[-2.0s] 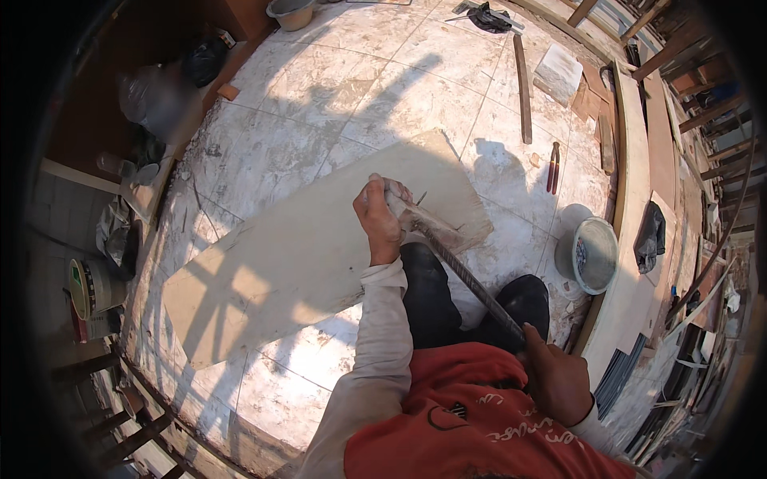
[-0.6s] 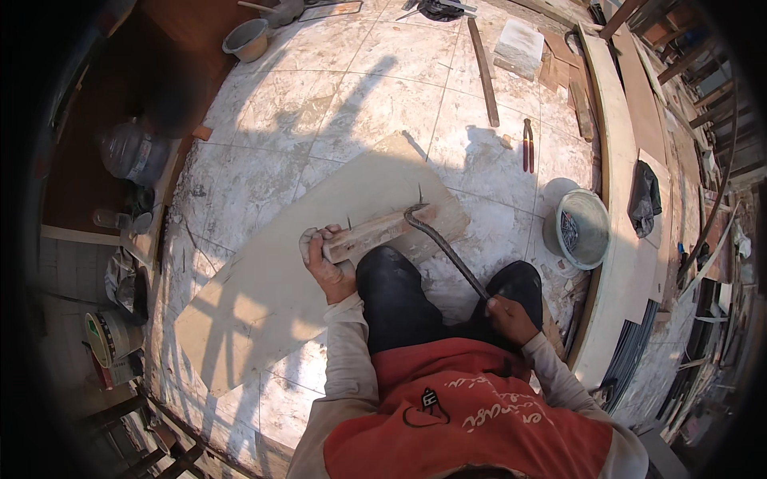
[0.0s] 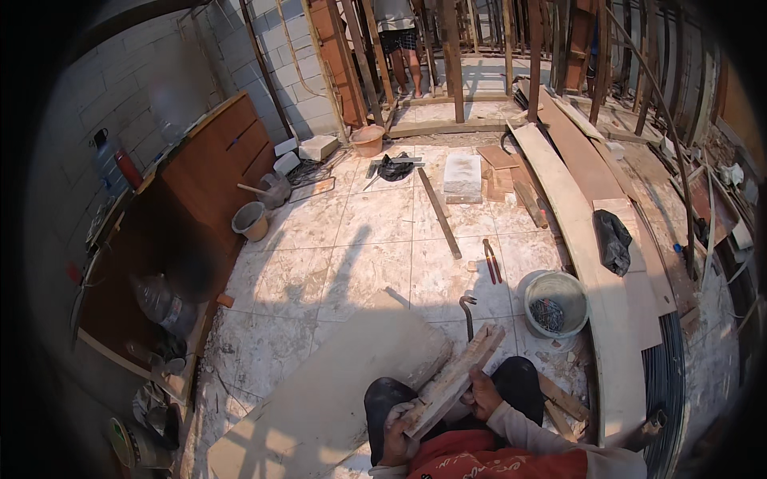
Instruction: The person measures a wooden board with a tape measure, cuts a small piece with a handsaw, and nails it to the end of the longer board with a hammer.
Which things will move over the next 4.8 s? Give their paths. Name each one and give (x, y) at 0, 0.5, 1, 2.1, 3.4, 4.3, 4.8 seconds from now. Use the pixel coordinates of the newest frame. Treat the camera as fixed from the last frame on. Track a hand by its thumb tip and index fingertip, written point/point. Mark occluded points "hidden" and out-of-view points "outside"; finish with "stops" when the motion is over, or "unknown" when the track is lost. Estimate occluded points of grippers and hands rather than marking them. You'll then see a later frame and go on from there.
short wooden board: (454, 381) (440, 369) (423, 378) (402, 359) (367, 357) (375, 365) (394, 370)
metal crowbar: (471, 341) (442, 306) (454, 331) (470, 395) (405, 389) (495, 362) (535, 373)
left hand: (405, 421)/(406, 406) (421, 357)/(420, 326) (404, 361)/(401, 342) (386, 329)/(395, 338) (332, 338)/(333, 341) (338, 365)/(331, 362) (360, 356)/(344, 343)
right hand: (466, 371)/(463, 376) (441, 393)/(451, 360) (466, 390)/(465, 376) (518, 423)/(513, 405) (455, 419)/(454, 394) (492, 400)/(496, 398) (541, 407)/(550, 402)

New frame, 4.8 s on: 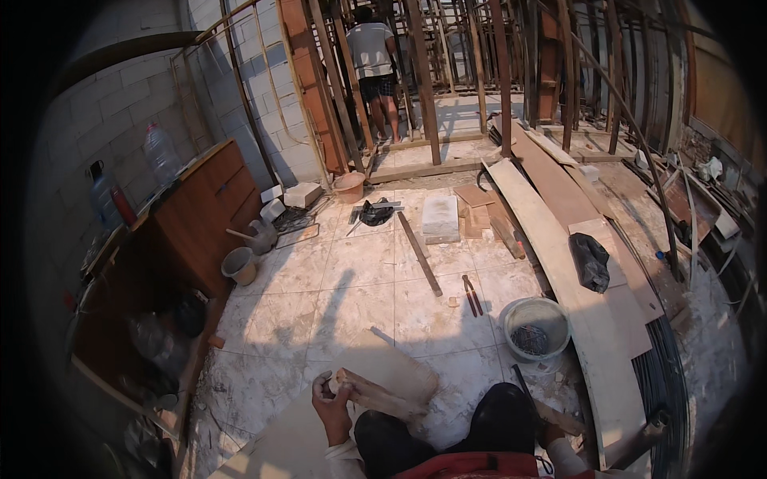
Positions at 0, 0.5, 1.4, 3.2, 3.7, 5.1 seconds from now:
short wooden board: (381, 396) (405, 386) (385, 349) (402, 379) (399, 382) (405, 377)
wooden-handled hammer: (553, 438) (553, 438) (552, 432) (447, 364) (479, 359) (456, 368)
left hand: (348, 384)/(333, 372) (351, 342)/(366, 331) (387, 366)/(376, 344) (418, 378)/(401, 371) stops
right hand: (536, 427)/(545, 420) (428, 433)/(418, 404) (549, 419)/(555, 415) (461, 391)/(467, 389) (466, 384)/(468, 386) (467, 395)/(474, 395)

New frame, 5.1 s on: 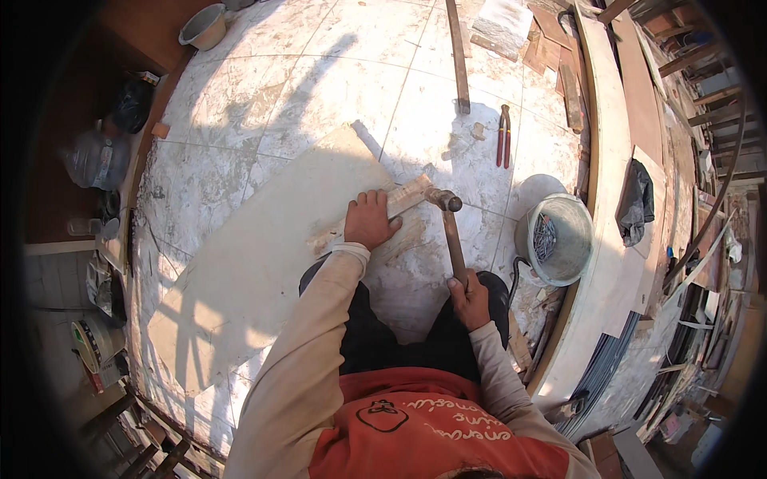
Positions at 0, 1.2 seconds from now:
short wooden board: (378, 211) (391, 197)
left hand: (398, 220)/(381, 195) (395, 233)/(374, 208)

